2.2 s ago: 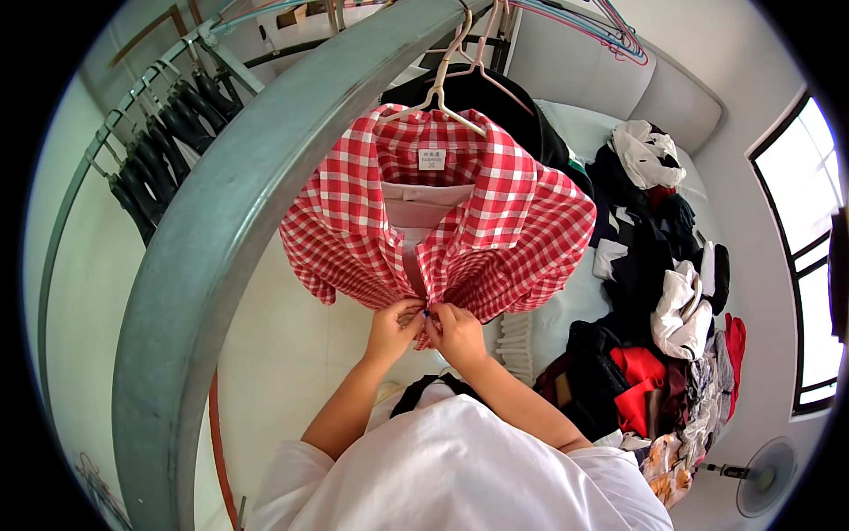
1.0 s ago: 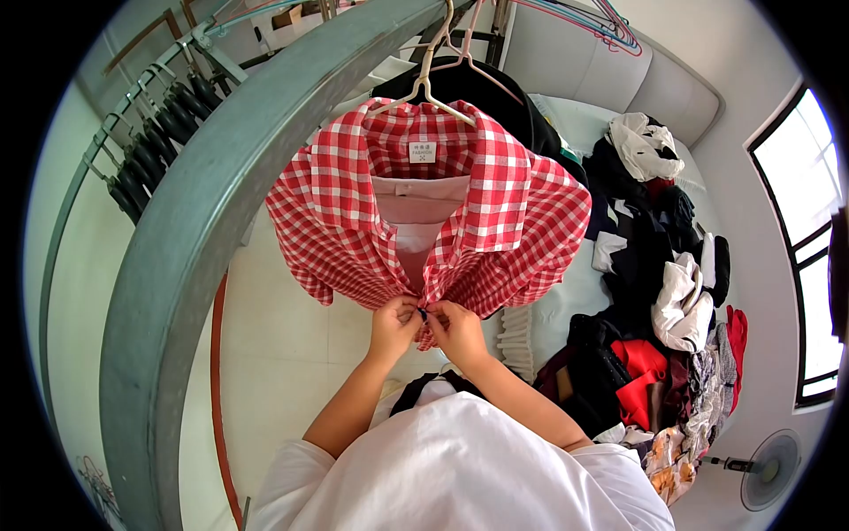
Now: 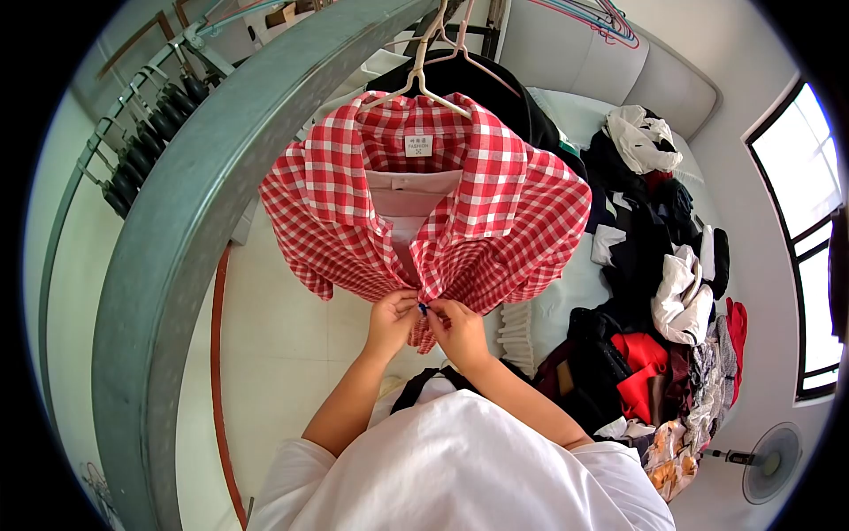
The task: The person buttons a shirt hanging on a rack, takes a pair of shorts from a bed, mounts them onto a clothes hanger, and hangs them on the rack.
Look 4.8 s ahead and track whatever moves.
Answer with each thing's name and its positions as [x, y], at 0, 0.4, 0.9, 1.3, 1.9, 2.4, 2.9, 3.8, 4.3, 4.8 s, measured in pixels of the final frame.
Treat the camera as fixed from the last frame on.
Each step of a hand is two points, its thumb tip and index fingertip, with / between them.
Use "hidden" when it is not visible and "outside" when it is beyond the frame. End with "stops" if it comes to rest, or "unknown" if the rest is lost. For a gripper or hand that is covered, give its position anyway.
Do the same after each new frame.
left hand: [419, 309]/[420, 293] [419, 306]/[416, 292] [416, 305]/[415, 289] [418, 301]/[416, 286] [412, 300]/[407, 284] [415, 307]/[405, 293] [388, 280]/[372, 265] [416, 246]/[401, 231] [422, 245]/[418, 237] [402, 259]/[389, 258]
right hand: [432, 313]/[436, 307] [434, 311]/[435, 305] [436, 303]/[425, 308] [438, 301]/[427, 305] [430, 304]/[426, 309] [432, 306]/[437, 307] [427, 315]/[430, 315] [431, 249]/[435, 234] [436, 256]/[438, 250] [438, 271]/[443, 259]

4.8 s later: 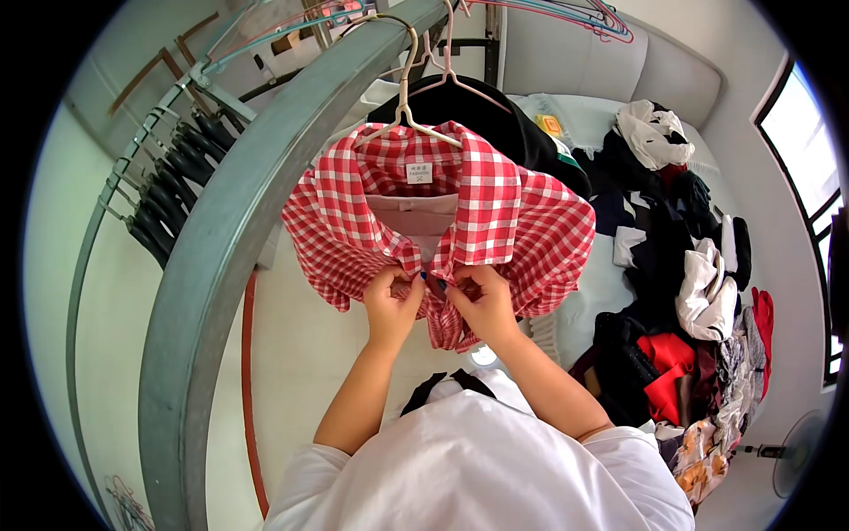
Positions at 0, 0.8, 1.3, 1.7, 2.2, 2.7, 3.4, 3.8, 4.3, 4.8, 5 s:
left hand: [418, 279]/[405, 279] [413, 296]/[410, 282] [405, 297]/[401, 287] [406, 299]/[403, 289] [404, 298]/[402, 289] [409, 302]/[406, 292] [406, 298]/[406, 292] [406, 296]/[399, 288] [410, 300]/[392, 295] [408, 298]/[389, 280] [390, 277]/[364, 257]
right hand: [451, 288]/[456, 277] [430, 278]/[429, 271] [437, 280]/[436, 278] [433, 298]/[439, 291] [439, 299]/[437, 294] [434, 298]/[435, 291] [427, 311]/[437, 292] [427, 311]/[439, 296] [434, 309]/[433, 301] [428, 309]/[437, 294] [446, 283]/[464, 259]

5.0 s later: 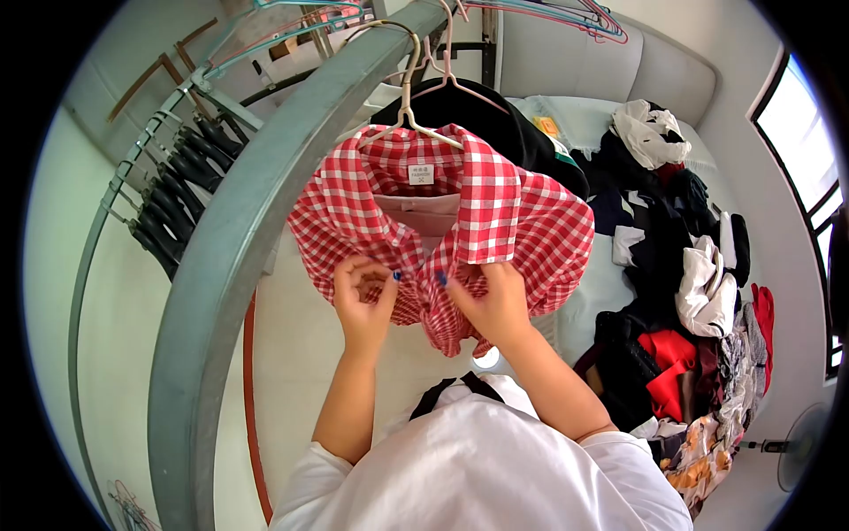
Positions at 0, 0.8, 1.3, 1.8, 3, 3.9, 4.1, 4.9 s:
red and white checked shirt: [442, 247] [443, 249] [426, 264] [443, 261] [448, 253] [452, 259] [451, 259] [466, 266]
left hand: [396, 277]/[370, 258] [382, 233]/[381, 219] [300, 199]/[280, 182] [312, 197]/[314, 207] [329, 266]/[322, 241] [293, 272]/[296, 262] [285, 275]/[283, 272] [395, 341]/[397, 344]
right hand: [451, 282]/[468, 258] [417, 244]/[418, 229] [545, 261]/[563, 233] [584, 214]/[590, 196] [598, 259]/[621, 224] [672, 268]/[670, 274] [649, 285]/[647, 283] [565, 347]/[570, 337]

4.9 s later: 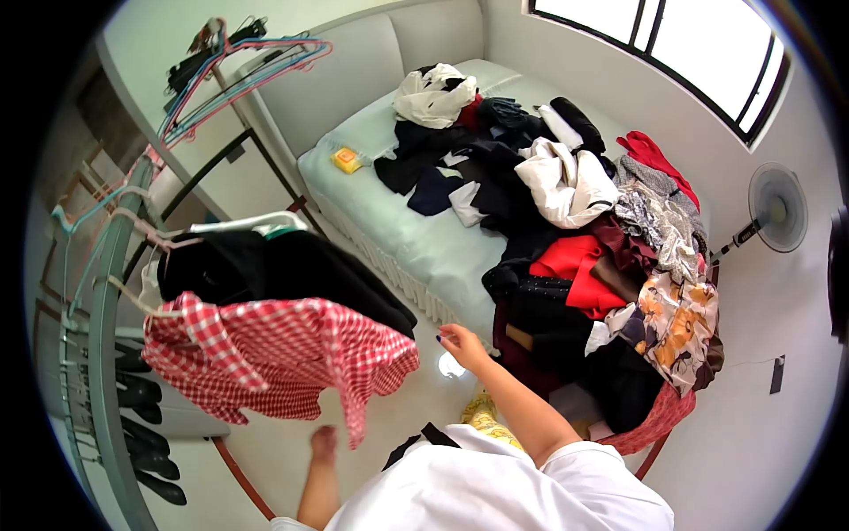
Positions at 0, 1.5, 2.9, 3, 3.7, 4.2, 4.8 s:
dark navy shorts: [520, 255] [520, 255] [510, 218] [512, 221] [429, 279] [435, 386] outside
left hand: [324, 426]/[327, 427] [428, 248]/[428, 248] [512, 195]/[507, 199] [507, 201]/[504, 204] [424, 236]/[426, 223] [450, 424]/[412, 396] outside
right hand: [440, 341]/[440, 329] [519, 240]/[529, 241] [504, 211]/[511, 214] [504, 215]/[510, 218] [507, 242]/[496, 219] [495, 354]/[467, 345] [494, 530]/outside

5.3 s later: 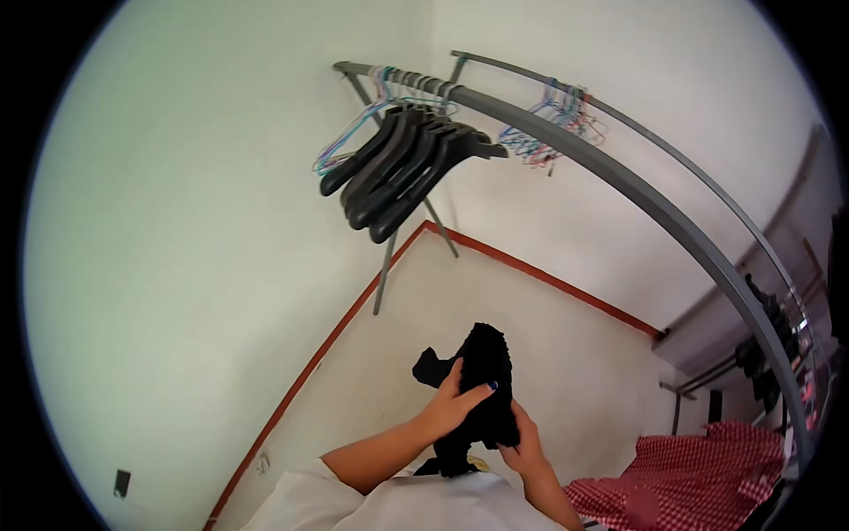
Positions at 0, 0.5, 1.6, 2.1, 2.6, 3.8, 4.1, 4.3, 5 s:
dark navy shorts: [478, 392] [463, 368] [267, 261] [254, 265] [255, 272] [258, 271] [248, 279] [243, 277] [312, 306]
thin white clothes hanger: hidden hidden [306, 123] [331, 119] [339, 116] [311, 89] [272, 131] [313, 174] [409, 335]
left hand: [489, 385]/[485, 360] [416, 360]/[410, 326] [253, 270]/[257, 275] [247, 271]/[247, 278] [250, 272]/[252, 279] [248, 269]/[251, 271] [239, 266]/[244, 270] [232, 253]/[240, 257] [288, 296]/[307, 300]
right hand: [493, 437]/[503, 399] [528, 337]/[523, 326] [310, 190]/[309, 175] [322, 140]/[324, 135] [324, 137]/[332, 134] [310, 93]/[318, 99] [284, 135]/[287, 142] [329, 205]/[331, 211] [444, 389]/[451, 400]

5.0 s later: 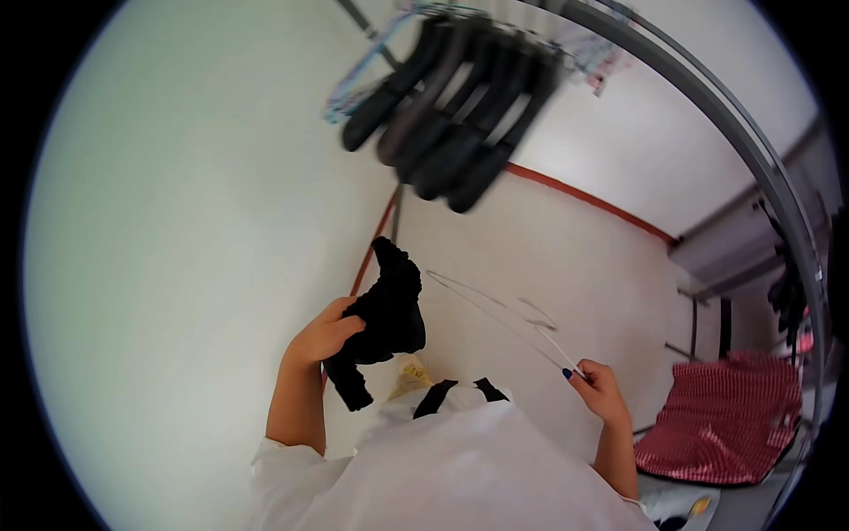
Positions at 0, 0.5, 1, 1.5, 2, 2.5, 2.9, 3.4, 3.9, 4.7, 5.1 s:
dark navy shorts: [385, 319] [660, 425] [682, 422] [700, 429] [677, 436] [686, 453] [695, 478] [688, 491] [705, 471] [720, 451] [718, 458]
thin white clothes hanger: [517, 323] [679, 378] [741, 441] [761, 459] [755, 482] outside outside outside outside [667, 519] [671, 519]
left hand: [362, 330]/[385, 322] [646, 421]/[645, 421] [683, 385]/[687, 388] [668, 366]/[672, 372] [653, 358]/[653, 363] [699, 392]/[691, 398] [717, 427]/[718, 427] [726, 458]/[722, 461] [732, 452]/[726, 456] [748, 422]/[742, 429] [745, 429]/[739, 438]
right hand: [570, 376]/[579, 386] [654, 411]/[652, 414] [701, 454]/[698, 467] [733, 448]/[727, 467] [718, 478]/[711, 497] outside outside outside outside outside outside

